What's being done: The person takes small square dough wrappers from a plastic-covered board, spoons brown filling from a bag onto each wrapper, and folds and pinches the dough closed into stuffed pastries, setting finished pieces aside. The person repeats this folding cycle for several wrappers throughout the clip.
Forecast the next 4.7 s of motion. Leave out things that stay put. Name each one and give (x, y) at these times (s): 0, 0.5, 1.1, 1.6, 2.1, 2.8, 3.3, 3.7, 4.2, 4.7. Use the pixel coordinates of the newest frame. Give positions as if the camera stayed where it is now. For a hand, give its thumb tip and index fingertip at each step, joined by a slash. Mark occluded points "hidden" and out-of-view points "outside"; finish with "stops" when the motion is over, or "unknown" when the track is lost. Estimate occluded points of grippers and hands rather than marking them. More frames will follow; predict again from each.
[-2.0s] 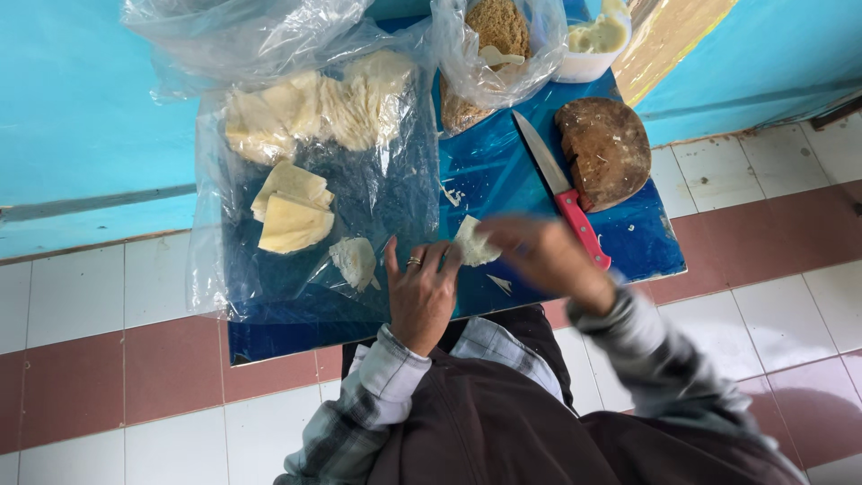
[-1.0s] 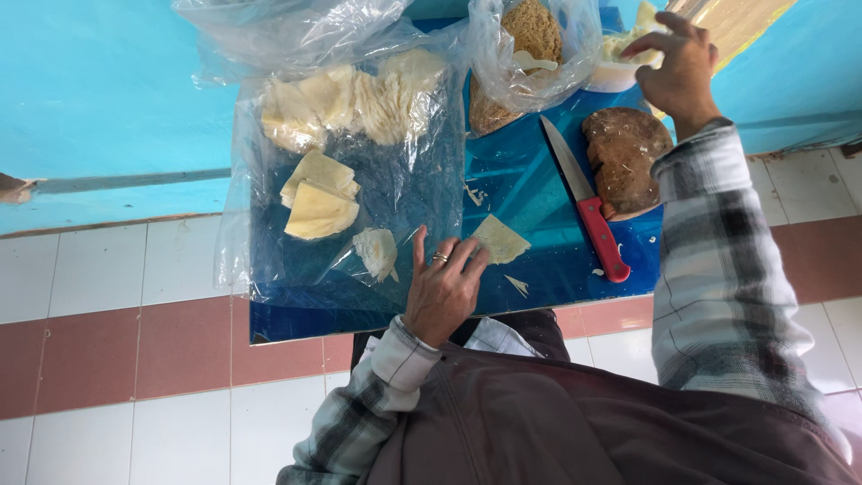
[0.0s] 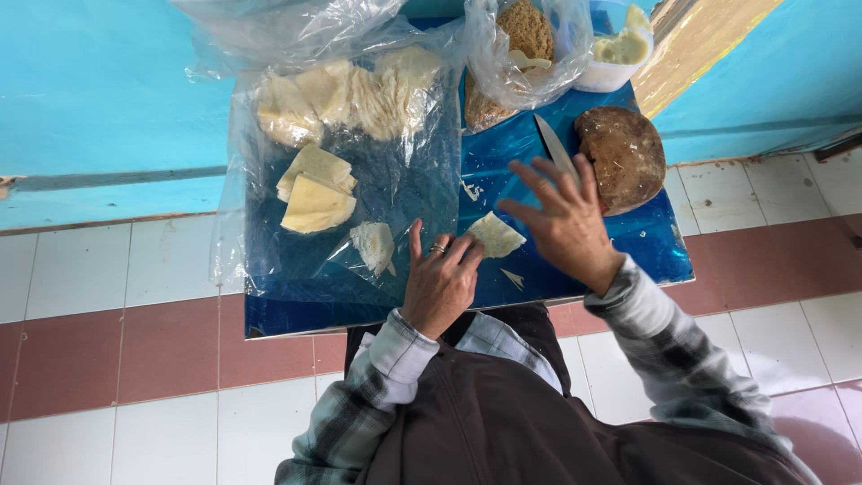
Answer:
small white plastic spoon: (528, 61) (528, 61) (528, 61) (528, 61) (526, 61) (540, 38) (556, 38) (551, 41) (517, 214) (504, 234)
left hand: (473, 262)/(479, 246) (470, 262)/(473, 251) (444, 250)/(457, 239) (470, 266)/(474, 257) (472, 269)/(475, 261) (470, 268)/(476, 261) (468, 267)/(475, 259) (468, 268)/(474, 259) (470, 259)/(471, 247) (464, 259)/(458, 242)
right hand: (529, 221)/(504, 207) (545, 238)/(518, 229) (497, 266)/(464, 245) (522, 245)/(508, 247) (534, 62)/(549, 59) (557, 31)/(560, 30) (583, 38)/(581, 40) (582, 42)/(577, 46) (545, 207)/(542, 206) (540, 250)/(528, 232)

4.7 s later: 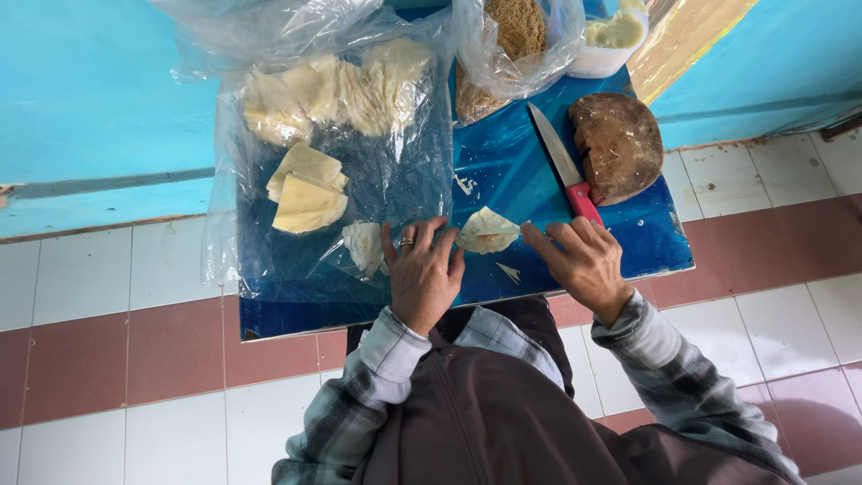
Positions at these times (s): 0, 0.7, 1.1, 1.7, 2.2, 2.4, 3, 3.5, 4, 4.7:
small white plastic spoon: (500, 228) (522, 17) (512, 41) (529, 35) (529, 28) (539, 29) (518, 187) (509, 229) (514, 59) (520, 53)
right hand: (538, 242)/(525, 225) (545, 36)/(541, 29) (523, 47)/(536, 37) (550, 31)/(556, 32) (550, 27)/(555, 23) (565, 30)/(569, 29) (547, 181)/(548, 177) (538, 236)/(533, 217) (538, 57)/(525, 49) (505, 235)/(517, 228)

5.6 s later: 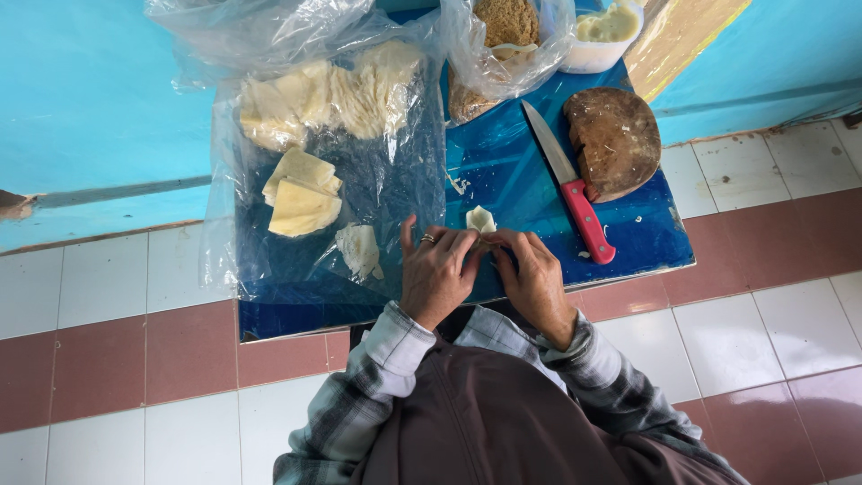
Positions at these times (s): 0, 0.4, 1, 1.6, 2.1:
left hand: (481, 250)/(476, 237) (472, 244)/(472, 240) (472, 226)/(464, 224) (472, 228)/(469, 227) (472, 215)/(472, 214)
right hand: (494, 252)/(493, 232) (485, 250)/(482, 231) (482, 227)/(486, 218) (482, 220)/(485, 212) (483, 219)/(482, 212)

